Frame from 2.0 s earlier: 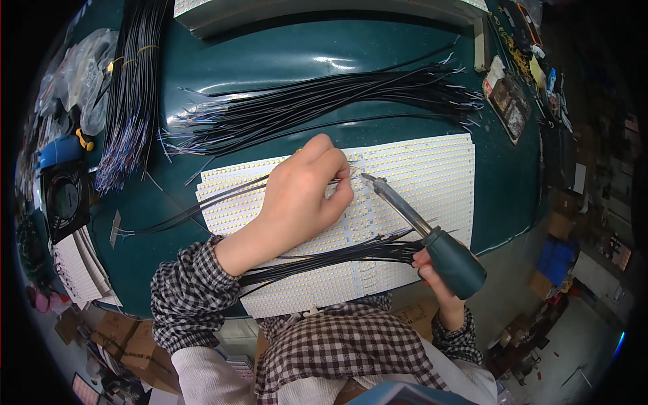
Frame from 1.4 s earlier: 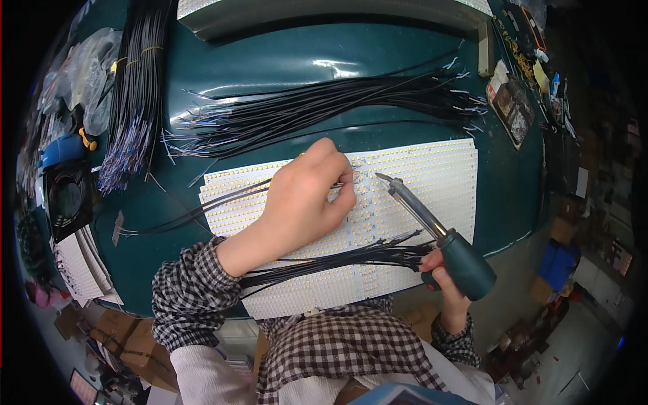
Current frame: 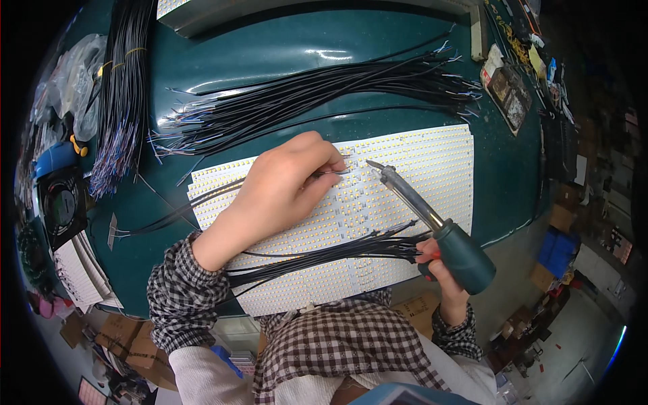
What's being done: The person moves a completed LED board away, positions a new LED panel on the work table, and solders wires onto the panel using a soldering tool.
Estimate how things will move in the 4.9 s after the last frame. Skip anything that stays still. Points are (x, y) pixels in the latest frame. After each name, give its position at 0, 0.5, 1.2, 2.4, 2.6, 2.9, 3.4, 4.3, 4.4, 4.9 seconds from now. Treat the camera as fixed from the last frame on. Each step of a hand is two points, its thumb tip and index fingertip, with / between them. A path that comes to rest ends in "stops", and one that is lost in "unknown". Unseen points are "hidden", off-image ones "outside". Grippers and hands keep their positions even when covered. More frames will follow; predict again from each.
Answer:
green soldering gun: (450, 238) (453, 235) (450, 236) (439, 240) (436, 240) (434, 240) (433, 241) (430, 242) (434, 243) (447, 243)
right hand: (420, 264)/(432, 236) (423, 261)/(436, 231) (421, 262)/(433, 233) (410, 265)/(421, 246) (409, 265)/(423, 240) (408, 264)/(421, 242) (407, 265)/(422, 243) (405, 266)/(420, 243) (406, 266)/(421, 244) (412, 268)/(424, 247)

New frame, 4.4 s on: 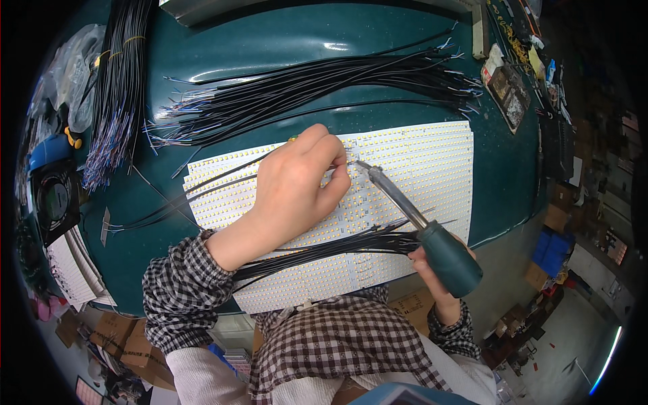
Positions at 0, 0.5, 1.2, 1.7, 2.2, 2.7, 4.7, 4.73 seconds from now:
green soldering gun: (434, 239) (447, 238) (482, 239) (493, 241) (494, 244) (493, 237) (475, 240) (475, 240)
black lead wire: hidden hidden hidden (301, 231) (263, 225) (296, 243) (239, 208) (239, 208)
left hand: (338, 166)/(334, 163) (337, 166)/(333, 164) (308, 254)/(305, 244) (260, 252)/(255, 251) (351, 250)/(364, 234) (314, 253)/(312, 245) (335, 182)/(331, 177) (334, 182)/(331, 177)
right hand: (406, 262)/(421, 240) (412, 264)/(424, 243) (459, 265)/(459, 232) (474, 264)/(469, 236) (474, 267)/(470, 246) (476, 262)/(469, 242) (456, 266)/(449, 247) (454, 266)/(447, 247)

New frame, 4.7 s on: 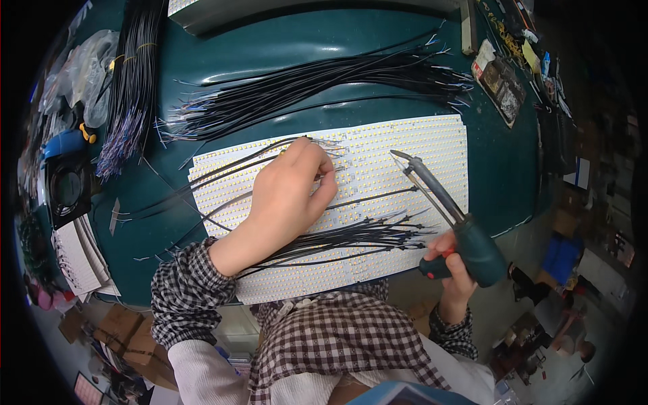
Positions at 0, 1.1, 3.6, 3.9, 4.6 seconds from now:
green soldering gun: (470, 232) (430, 241) (423, 242) (421, 242) (440, 238)
right hand: (448, 259)/(442, 241) (403, 262)/(414, 245) (396, 262)/(411, 241) (395, 263)/(409, 242) (408, 262)/(417, 242)

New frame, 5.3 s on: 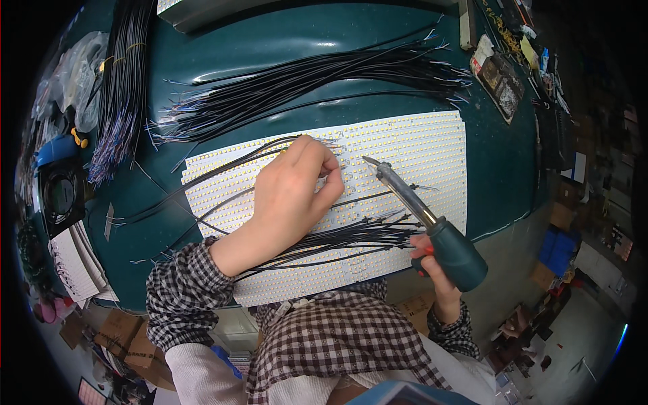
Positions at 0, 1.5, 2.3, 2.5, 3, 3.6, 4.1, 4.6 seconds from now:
green soldering gun: (443, 235) (423, 240) (427, 240) (424, 239) (423, 238) (422, 238) (440, 234) (469, 230)
left hand: (331, 172)/(326, 168) (329, 172)/(325, 170) (330, 172)/(328, 169) (330, 172)/(328, 169) (331, 171)/(328, 169) (331, 171)/(327, 169) (331, 172)/(327, 170) (327, 210)/(323, 202)
right hand: (412, 258)/(420, 236) (400, 259)/(412, 240) (400, 262)/(413, 241) (397, 264)/(410, 242) (396, 261)/(410, 240) (395, 262)/(410, 239) (411, 260)/(416, 244) (459, 253)/(444, 225)

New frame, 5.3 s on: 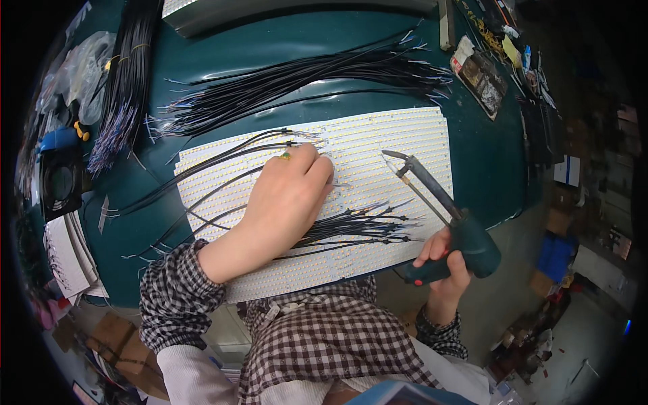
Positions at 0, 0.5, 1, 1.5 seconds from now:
green soldering gun: (466, 229) (458, 216) (455, 219) (455, 221)
left hand: (324, 191)/(326, 179) (307, 185)/(305, 180) stops
right hand: (454, 253)/(442, 221) (448, 244)/(433, 217) (446, 246)/(428, 230) (446, 248)/(429, 227)

